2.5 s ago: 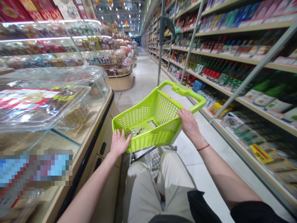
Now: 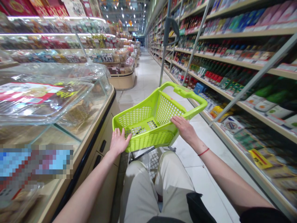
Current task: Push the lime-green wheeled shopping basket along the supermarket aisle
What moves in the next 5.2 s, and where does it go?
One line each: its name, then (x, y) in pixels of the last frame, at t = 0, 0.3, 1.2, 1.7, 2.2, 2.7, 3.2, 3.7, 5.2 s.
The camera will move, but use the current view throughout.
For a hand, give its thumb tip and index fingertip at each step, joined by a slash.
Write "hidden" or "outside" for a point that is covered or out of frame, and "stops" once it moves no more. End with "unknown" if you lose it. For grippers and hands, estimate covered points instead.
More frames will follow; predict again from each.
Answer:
right hand: (179, 125)/(171, 119) (191, 118)/(184, 112) (183, 122)/(176, 117) (169, 130)/(161, 124) (176, 126)/(168, 120) (161, 133)/(153, 127) (168, 130)/(160, 124) (155, 135)/(147, 130) (160, 133)/(154, 128)

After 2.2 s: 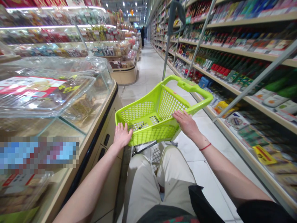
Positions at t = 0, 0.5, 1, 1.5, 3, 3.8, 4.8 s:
right hand: (179, 121)/(171, 115) (164, 127)/(156, 122) (171, 124)/(163, 119) (158, 130)/(150, 124) (163, 127)/(156, 123) (141, 136)/(134, 132) (148, 133)/(140, 129)

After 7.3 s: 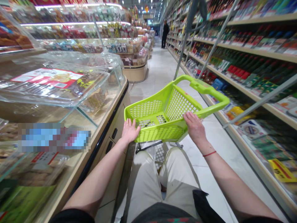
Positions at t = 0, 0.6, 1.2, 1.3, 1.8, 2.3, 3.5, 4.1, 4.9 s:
right hand: (190, 123)/(182, 115) (179, 128)/(170, 120) (189, 123)/(182, 114) (185, 125)/(177, 116) (193, 121)/(185, 113) (189, 122)/(182, 113) (193, 120)/(187, 113) (212, 113)/(208, 104) (214, 112)/(206, 103)

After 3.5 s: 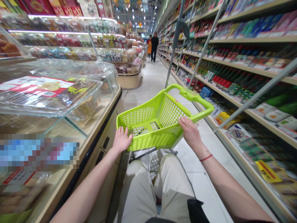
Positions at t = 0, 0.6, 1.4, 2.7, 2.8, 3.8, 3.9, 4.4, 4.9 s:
right hand: (184, 126)/(178, 120) (201, 119)/(197, 111) (202, 119)/(195, 110) (204, 115)/(199, 108) (200, 117)/(195, 110) (206, 115)/(202, 106) (204, 117)/(200, 107) (202, 120)/(193, 111) (209, 113)/(204, 105)

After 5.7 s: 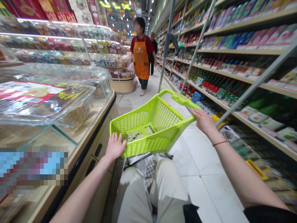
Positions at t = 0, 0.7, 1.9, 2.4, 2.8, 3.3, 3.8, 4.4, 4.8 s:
right hand: (199, 119)/(190, 111) (188, 127)/(180, 118) (190, 126)/(181, 118) (188, 126)/(181, 116) (178, 132)/(170, 124) (191, 125)/(183, 116) (181, 129)/(176, 119) (188, 127)/(181, 117) (174, 132)/(168, 124)

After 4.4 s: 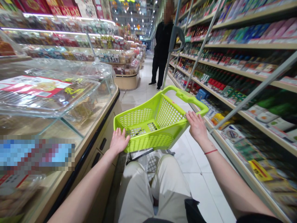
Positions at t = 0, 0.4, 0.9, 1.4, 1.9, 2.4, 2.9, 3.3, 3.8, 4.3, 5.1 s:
right hand: (192, 124)/(185, 114) (178, 129)/(171, 121) (186, 126)/(180, 117) (178, 128)/(174, 120) (183, 127)/(176, 119) (176, 130)/(172, 120) (185, 126)/(180, 117) (176, 129)/(171, 119) (166, 130)/(160, 123) (162, 129)/(156, 121) (169, 128)/(162, 119)

